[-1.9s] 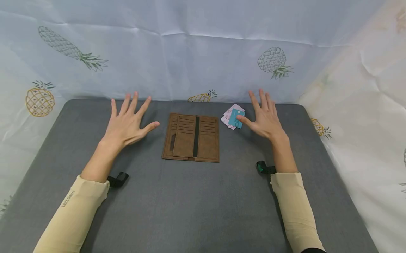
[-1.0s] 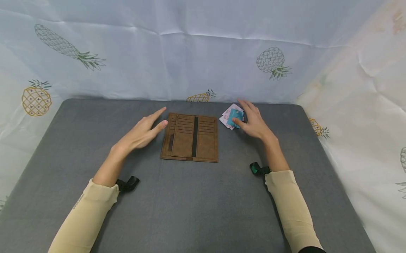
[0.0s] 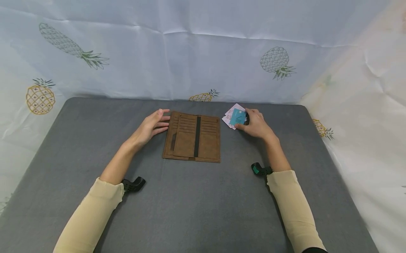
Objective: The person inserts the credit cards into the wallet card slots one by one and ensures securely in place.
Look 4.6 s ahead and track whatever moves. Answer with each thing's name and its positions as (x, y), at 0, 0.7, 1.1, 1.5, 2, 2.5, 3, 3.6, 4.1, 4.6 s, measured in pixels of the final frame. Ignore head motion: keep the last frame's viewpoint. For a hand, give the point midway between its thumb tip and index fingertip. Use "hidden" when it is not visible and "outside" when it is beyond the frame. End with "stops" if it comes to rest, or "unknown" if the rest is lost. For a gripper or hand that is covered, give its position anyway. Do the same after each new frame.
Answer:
blue credit card: (238, 118) (240, 120) (240, 120) (237, 115) (219, 116) (214, 119) (210, 123) (210, 126) (210, 129) (209, 131)
left hand: (164, 109) (166, 119) (167, 122) stops
right hand: (242, 116) (242, 119) (244, 117) (242, 109) (223, 109) (216, 113) (211, 117) (211, 121) (212, 125) (211, 129)

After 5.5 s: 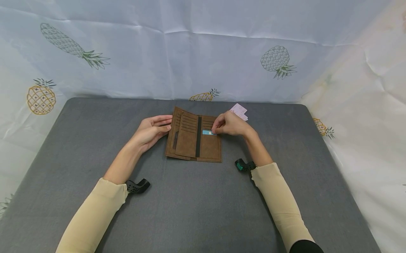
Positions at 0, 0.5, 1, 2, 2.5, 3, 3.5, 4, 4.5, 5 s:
pink patterned card: hidden hidden (235, 117) (236, 117) (232, 113) (215, 113) (197, 116) (192, 119) (189, 122) (189, 127)
right hand: (214, 132) (215, 128) (238, 116) (241, 115) (237, 108) (221, 106) (201, 109) (196, 112) (192, 116) (192, 122)

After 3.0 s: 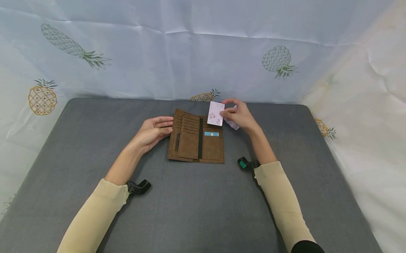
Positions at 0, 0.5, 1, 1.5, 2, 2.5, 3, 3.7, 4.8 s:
pink patterned card: (216, 114) (197, 116) (192, 120) (190, 122) (190, 127) (190, 130) stops
right hand: (221, 107) (202, 110) (196, 112) (193, 116) (193, 122) (194, 127) (194, 131) (194, 130) (234, 109)

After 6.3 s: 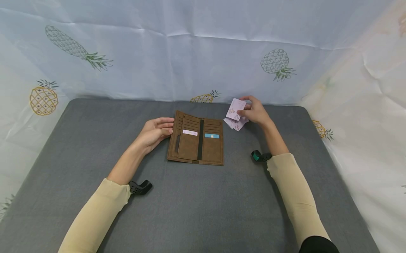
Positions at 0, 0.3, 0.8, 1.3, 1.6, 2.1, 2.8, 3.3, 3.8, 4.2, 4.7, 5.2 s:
pink patterned card: (236, 110) (228, 110) (218, 118) (213, 121) (211, 122) (213, 123) (212, 127) (212, 130) stops
right hand: (239, 105) (231, 105) (219, 112) (213, 116) (212, 117) (214, 119) (213, 127) (213, 130) (213, 129) (224, 119) (241, 115) (242, 119)

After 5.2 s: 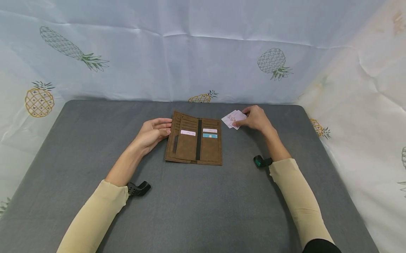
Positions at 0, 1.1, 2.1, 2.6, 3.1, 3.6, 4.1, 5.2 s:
pink patterned card: (237, 119) (227, 113) (194, 117) (189, 118) (190, 120) (188, 125) stops
right hand: (239, 118) (229, 106) (195, 109) (190, 111) (191, 115) (191, 122) (190, 127) (203, 121)

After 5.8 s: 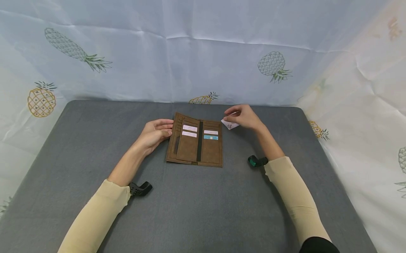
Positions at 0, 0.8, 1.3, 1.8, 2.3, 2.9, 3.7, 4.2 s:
pink patterned card: (231, 123) (232, 121) (233, 119) (227, 115) (217, 118) (211, 119) (212, 122) (212, 125)
right hand: (226, 116) (236, 118) (238, 114) (230, 106) (215, 109) (212, 110) (214, 116) (212, 123)

